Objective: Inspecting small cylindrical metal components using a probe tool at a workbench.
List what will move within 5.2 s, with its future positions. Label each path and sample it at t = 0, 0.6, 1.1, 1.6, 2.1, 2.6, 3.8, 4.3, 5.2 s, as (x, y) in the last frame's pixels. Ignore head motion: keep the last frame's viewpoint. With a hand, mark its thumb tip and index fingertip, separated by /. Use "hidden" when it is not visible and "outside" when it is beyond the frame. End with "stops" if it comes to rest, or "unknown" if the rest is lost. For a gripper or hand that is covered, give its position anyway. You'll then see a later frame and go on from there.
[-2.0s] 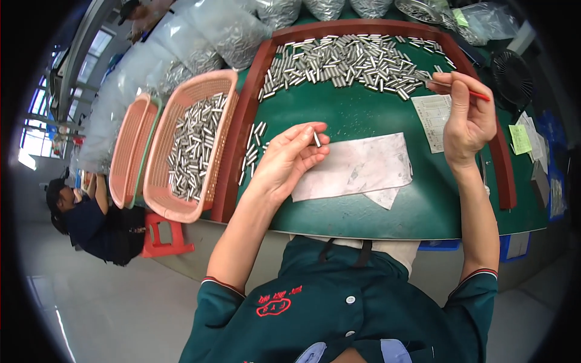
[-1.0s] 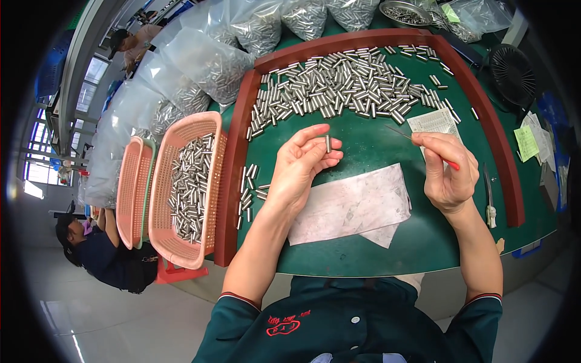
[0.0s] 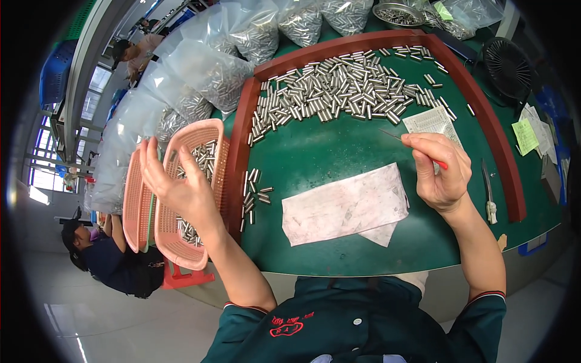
red-handled metal probe: (415, 147) (414, 149) (414, 152) (413, 149) (407, 121) (370, 162) (376, 170) (375, 161) (375, 167)
small silver metal cylinder: hidden hidden hidden (285, 112) (307, 135) (328, 147) (335, 152) stops
left hand: (180, 148)/(159, 139) (276, 90)/(266, 100) (293, 121)/(288, 107) (290, 116)/(285, 108) (305, 138)/(303, 126) (326, 150)/(323, 143) (332, 157)/(329, 152) (329, 156)/(326, 152) (325, 148)/(326, 148)
right hand: (409, 145)/(415, 140) (408, 148)/(415, 143) (407, 152)/(413, 147) (406, 149)/(413, 145) (403, 115)/(404, 110) (369, 168)/(371, 160) (355, 182)/(376, 171) (363, 167)/(376, 157) (361, 175)/(376, 163)

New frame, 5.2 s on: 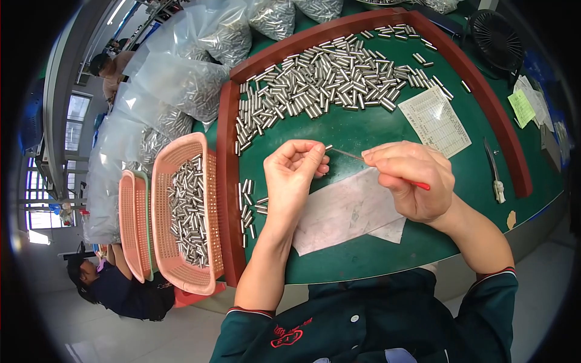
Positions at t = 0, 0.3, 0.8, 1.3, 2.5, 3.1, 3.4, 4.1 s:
red-handled metal probe: (380, 167) (378, 165) (377, 171) (362, 173) (384, 152) (375, 167) (403, 145) (396, 115)
small silver metal cylinder: (326, 148) (326, 149) (336, 152) (322, 142) (323, 147) (324, 146) (310, 143) (321, 151)
left hand: (318, 147)/(318, 147) (319, 147)/(318, 150) (327, 151)/(328, 152) (313, 146)/(315, 144) (314, 147)/(318, 145) (316, 147)/(317, 146) (300, 145)/(304, 143) (312, 148)/(318, 149)
right hand: (366, 178)/(381, 164) (364, 176)/(378, 164) (353, 185)/(373, 169) (355, 186)/(360, 172) (379, 156)/(386, 146) (359, 185)/(373, 170) (396, 149)/(402, 140) (411, 104)/(404, 107)

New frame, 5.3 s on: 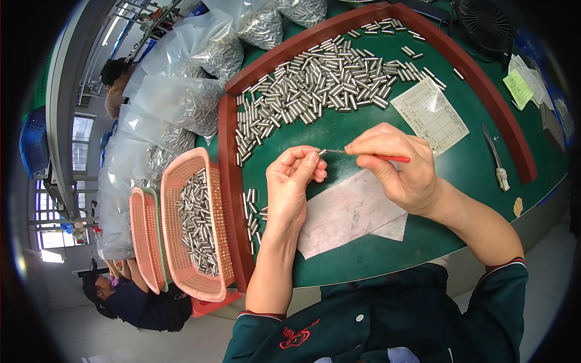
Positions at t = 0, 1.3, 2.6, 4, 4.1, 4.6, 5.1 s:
red-handled metal probe: (366, 154) (366, 172) (367, 192) (381, 146) (380, 151) (375, 147) (370, 159)
small silver metal cylinder: (321, 153) (310, 150) (317, 155) (293, 214) (291, 220) (288, 232) (296, 235)
left hand: (312, 153)/(316, 152) (295, 148)/(305, 151) (304, 151)/(310, 150) (292, 215)/(287, 215) (288, 221)/(284, 221) (290, 231)/(286, 231) (291, 240)/(290, 242)
right hand: (354, 157)/(362, 151) (359, 178)/(360, 172) (350, 213)/(366, 191) (378, 132)/(383, 135) (377, 134)/(381, 137) (376, 131)/(380, 136) (390, 140)/(384, 138)

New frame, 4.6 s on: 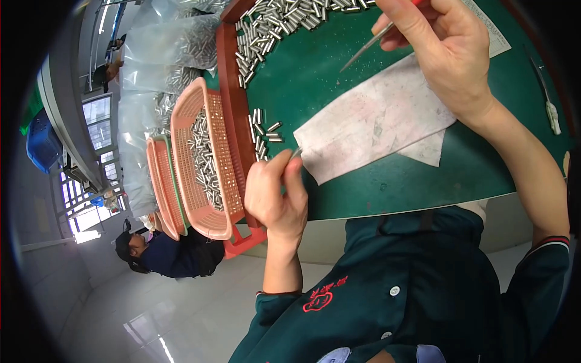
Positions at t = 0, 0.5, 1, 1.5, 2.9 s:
red-handled metal probe: (389, 27) (382, 40) (388, 39) (406, 24) (408, 14)
small silver metal cylinder: (296, 153) (309, 158) (309, 244) (332, 222) (332, 232)
left hand: (299, 153)/(294, 152) (303, 164)/(301, 167) (299, 242)/(308, 243) (327, 221)/(330, 222) (327, 230)/(330, 233)
right hand: (384, 5)/(394, 15) (404, 8)/(398, 12) (409, 5)/(383, 7) outside/(411, 8) outside/(416, 1)

